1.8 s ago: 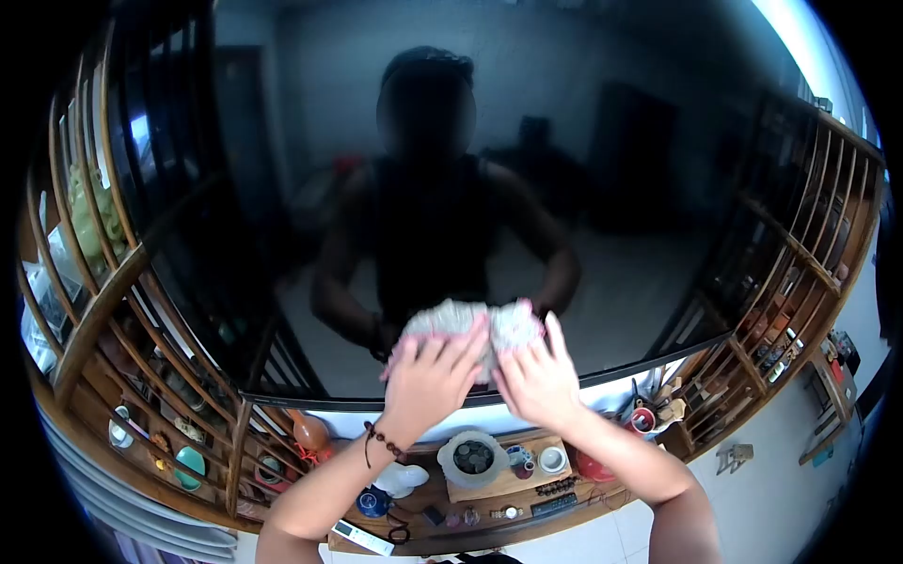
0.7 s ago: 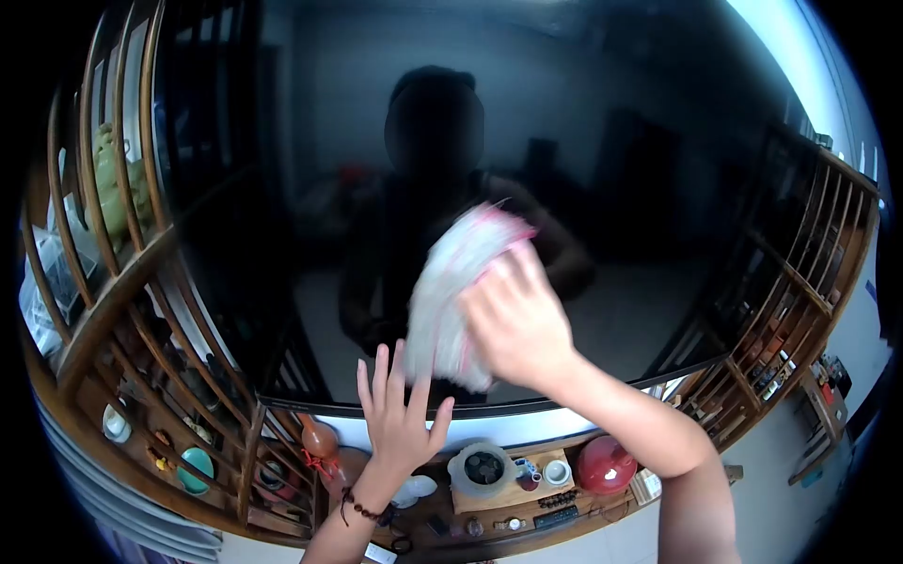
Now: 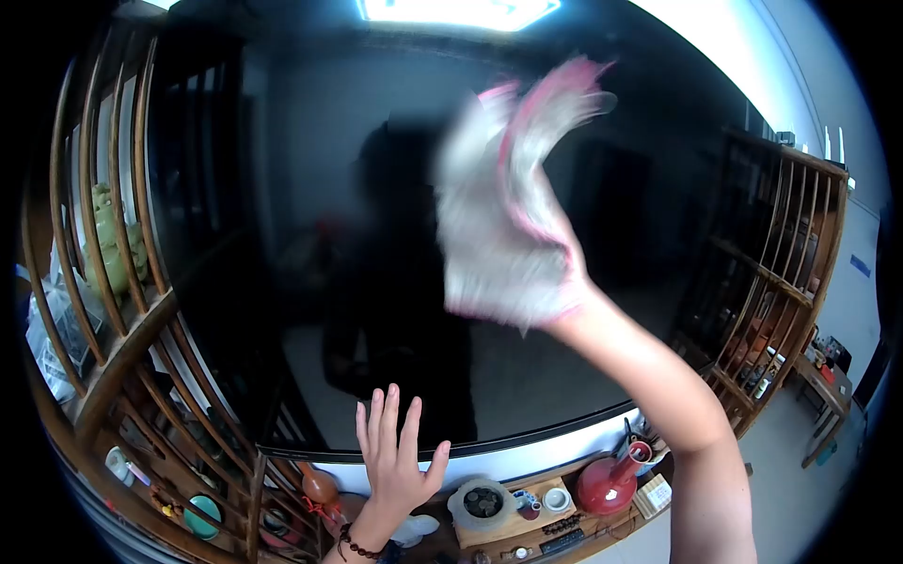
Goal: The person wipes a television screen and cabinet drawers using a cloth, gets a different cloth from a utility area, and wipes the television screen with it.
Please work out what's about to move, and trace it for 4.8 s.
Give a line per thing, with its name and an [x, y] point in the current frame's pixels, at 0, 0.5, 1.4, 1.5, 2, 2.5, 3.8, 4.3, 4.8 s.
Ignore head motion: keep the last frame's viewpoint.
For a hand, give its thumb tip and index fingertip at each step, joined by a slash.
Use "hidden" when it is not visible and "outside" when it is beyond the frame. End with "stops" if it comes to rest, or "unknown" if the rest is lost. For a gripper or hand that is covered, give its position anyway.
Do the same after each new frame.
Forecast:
grey cloth with pink edging: [508, 204] [719, 159] [381, 391] [349, 424] [214, 382] [241, 416] [300, 407] [327, 313] [430, 427]
left hand: [440, 448]/[413, 401] [427, 452]/[397, 410] [396, 471]/[357, 441] [388, 478]/[349, 451] [298, 475]/[258, 451] [293, 462]/[256, 438] [323, 427]/[296, 419] [349, 360]/[311, 323] [420, 449]/[409, 436]
right hand: [480, 223]/[479, 166] [699, 196]/[724, 174] [418, 409]/[401, 380] [390, 439]/[369, 413] [245, 402]/[223, 366] [280, 433]/[254, 404] [357, 434]/[342, 410] [380, 339]/[371, 306] [482, 442]/[478, 428]

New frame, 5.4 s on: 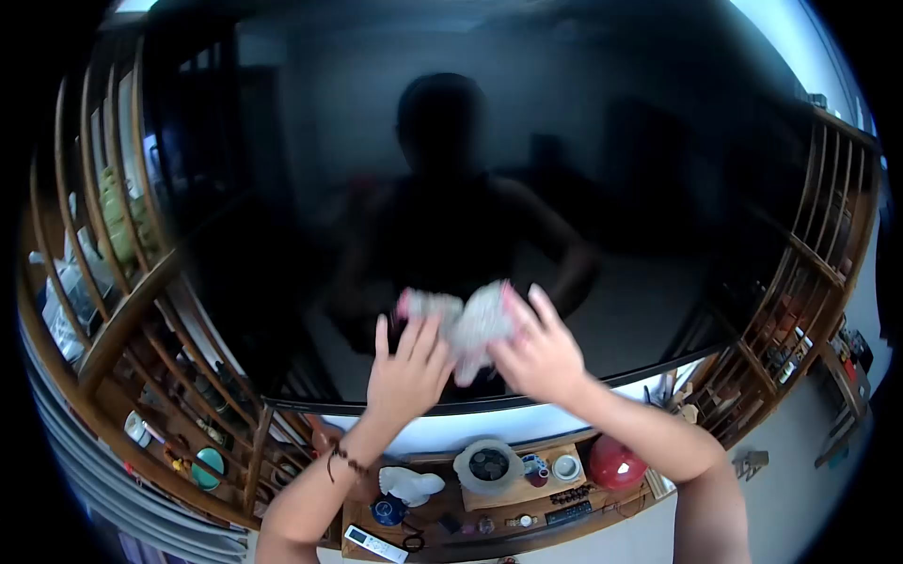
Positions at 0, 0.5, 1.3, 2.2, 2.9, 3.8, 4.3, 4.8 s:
grey cloth with pink edging: [466, 324] [579, 211] [666, 194] [745, 192] [751, 204] [371, 44] [258, 63] [160, 182]
left hand: [450, 364]/[434, 347] [557, 269]/[551, 222] [645, 244]/[648, 196] [732, 222]/[740, 186] [728, 276]/[731, 224] [381, 172]/[314, 121] [274, 168]/[225, 112] [202, 237]/[166, 214]
right hand: [497, 355]/[495, 342] [600, 256]/[610, 224] [675, 236]/[684, 206] [739, 225]/[750, 200] [729, 217]/[739, 183] [366, 108]/[380, 63] [252, 116]/[266, 65] [178, 215]/[172, 169]

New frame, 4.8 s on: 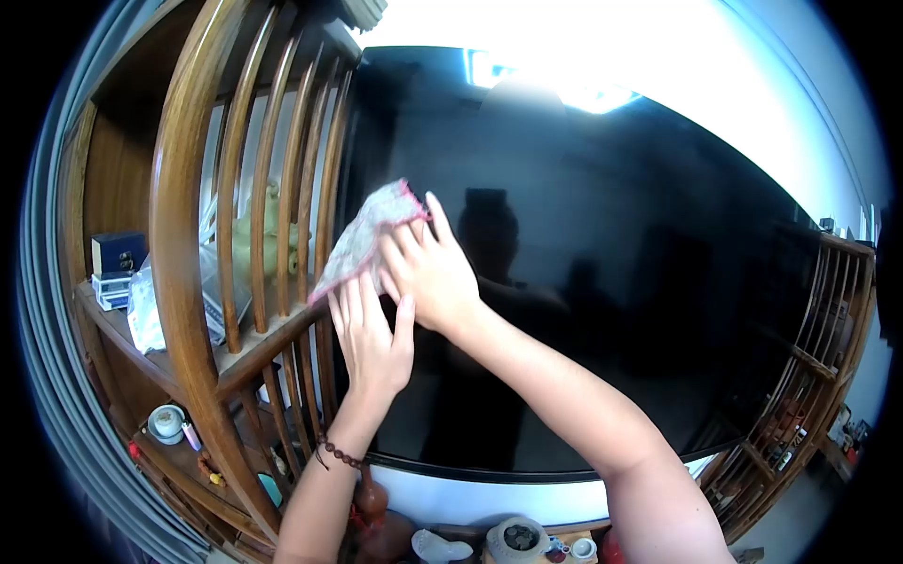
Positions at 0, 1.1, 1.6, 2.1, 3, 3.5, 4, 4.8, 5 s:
grey cloth with pink edging: [370, 233] [472, 473] [396, 368] [393, 387] [655, 388] [709, 449] [739, 463] [758, 388] [711, 401]
left hand: [409, 299]/[363, 262] [447, 529]/[443, 515] [432, 518]/[424, 501] [409, 514]/[400, 498] [453, 541]/[450, 529] [614, 555]/[612, 547] [684, 527]/[674, 516] [652, 482]/[651, 475] [660, 477]/[657, 472]
right hand: [382, 270]/[387, 228] [473, 499]/[485, 465] [415, 397]/[404, 371] [419, 416]/[399, 387] [647, 399]/[662, 377] [710, 452]/[712, 444] [737, 469]/[743, 452] [753, 384]/[759, 381] [693, 412]/[700, 408]

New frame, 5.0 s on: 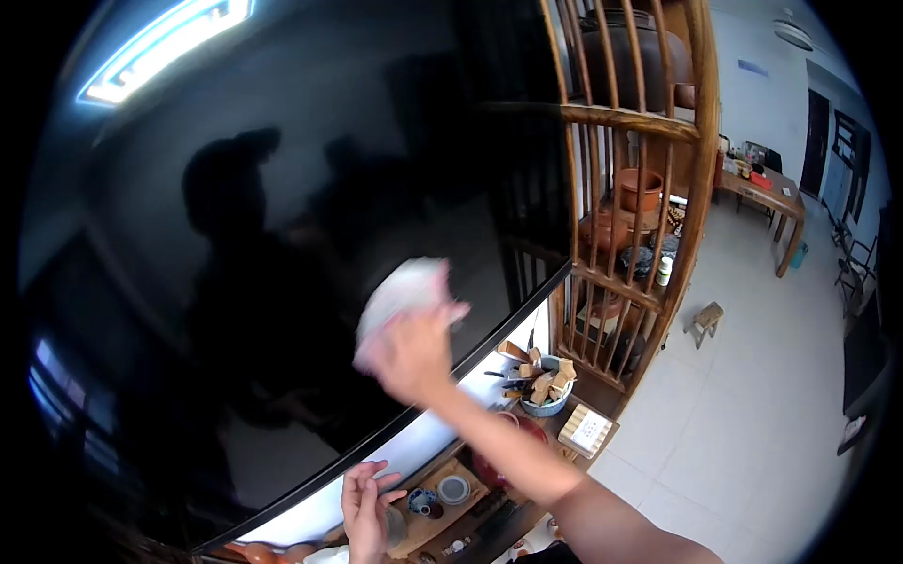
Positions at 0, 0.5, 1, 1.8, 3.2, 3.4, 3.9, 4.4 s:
grey cloth with pink edging: [406, 303] [531, 260] [549, 199] [577, 480] [788, 421] [769, 386] [737, 317] [706, 215]
left hand: [371, 478]/[373, 463] [393, 476]/[394, 463] [408, 471]/[410, 457] [545, 487]/[547, 474] [771, 434]/[763, 437] [758, 387]/[760, 389] [713, 337]/[724, 343] [702, 317]/[705, 317]
right hand: [372, 349]/[389, 328] [507, 269]/[525, 261] [530, 202]/[540, 191] [617, 462]/[581, 454] [804, 417]/[809, 394] [782, 388]/[785, 365] [743, 320]/[738, 308] [713, 228]/[706, 213]

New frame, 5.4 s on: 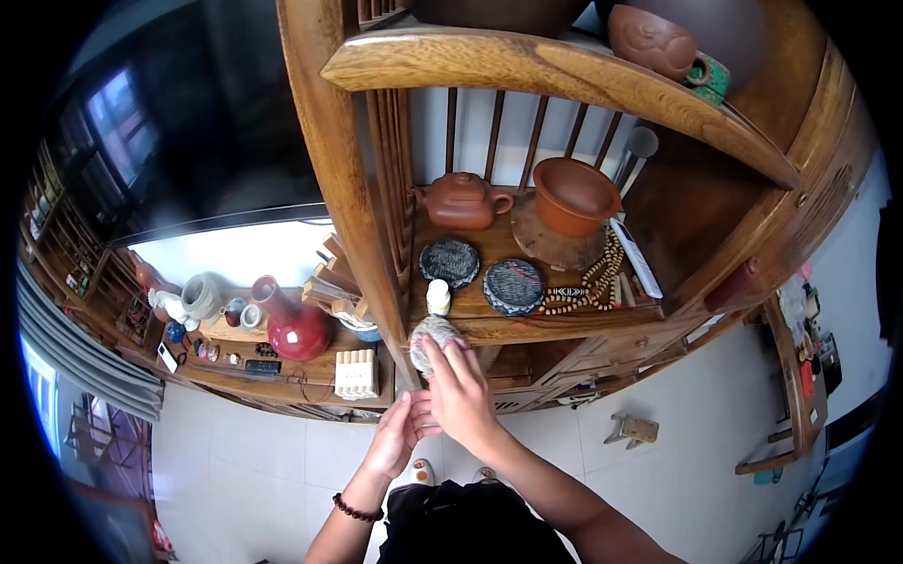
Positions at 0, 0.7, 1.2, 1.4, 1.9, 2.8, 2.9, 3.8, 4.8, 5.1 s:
grey cloth with pink edging: [433, 340] [522, 385] [446, 389] [434, 385] [492, 439] [659, 417] [673, 411] [637, 368] [687, 352] [638, 378]
left hand: [404, 393]/[434, 395] [427, 422]/[442, 430] [402, 430]/[418, 439] [408, 430]/[422, 439] [483, 431]/[481, 431] [640, 413]/[639, 413] [640, 406]/[638, 409] [644, 408]/[640, 410] [642, 418]/[640, 417] [630, 423]/[624, 422]
right hand: [437, 376]/[429, 339] [524, 399]/[527, 379] [440, 408]/[442, 384] [425, 410]/[427, 386] [499, 422]/[492, 420] [661, 420]/[656, 417] [672, 412]/[669, 410] [636, 376]/[636, 361] [687, 357]/[687, 349] [641, 384]/[635, 378]

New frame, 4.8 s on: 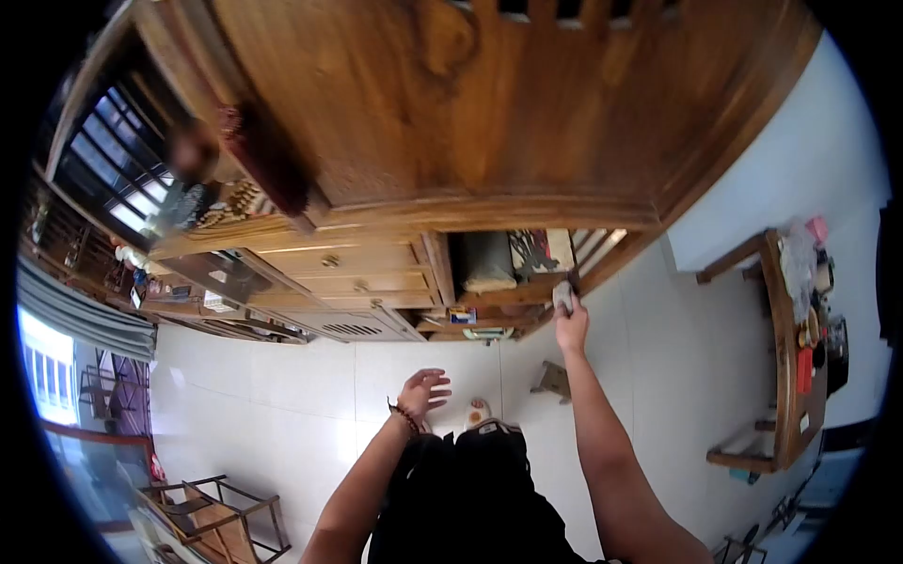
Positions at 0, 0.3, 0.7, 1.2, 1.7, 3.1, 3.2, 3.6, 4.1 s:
grey cloth with pink edging: [563, 296] [477, 320] [360, 398] [254, 407] [263, 389] [247, 372] [248, 373] [250, 369] [256, 360]
wooden drawer with brass pull: [333, 261] [333, 261] [333, 261] [333, 261] [334, 262] [353, 342] [357, 342] [351, 326] [358, 321]
left hand: [436, 375]/[443, 373] [404, 376]/[410, 374] [336, 397]/[343, 399] [241, 394]/[246, 393] [243, 380]/[256, 369] [237, 372]/[251, 353] [239, 372]/[253, 353] [241, 371]/[256, 355] [250, 363]/[265, 350]
right hand: [559, 304]/[566, 292] [480, 328]/[473, 319] [360, 379]/[360, 379] [328, 269]/[344, 259] [326, 264]/[330, 273] [345, 432]/[342, 438] [350, 431]/[346, 435] [342, 414]/[338, 418] [343, 405]/[343, 404]

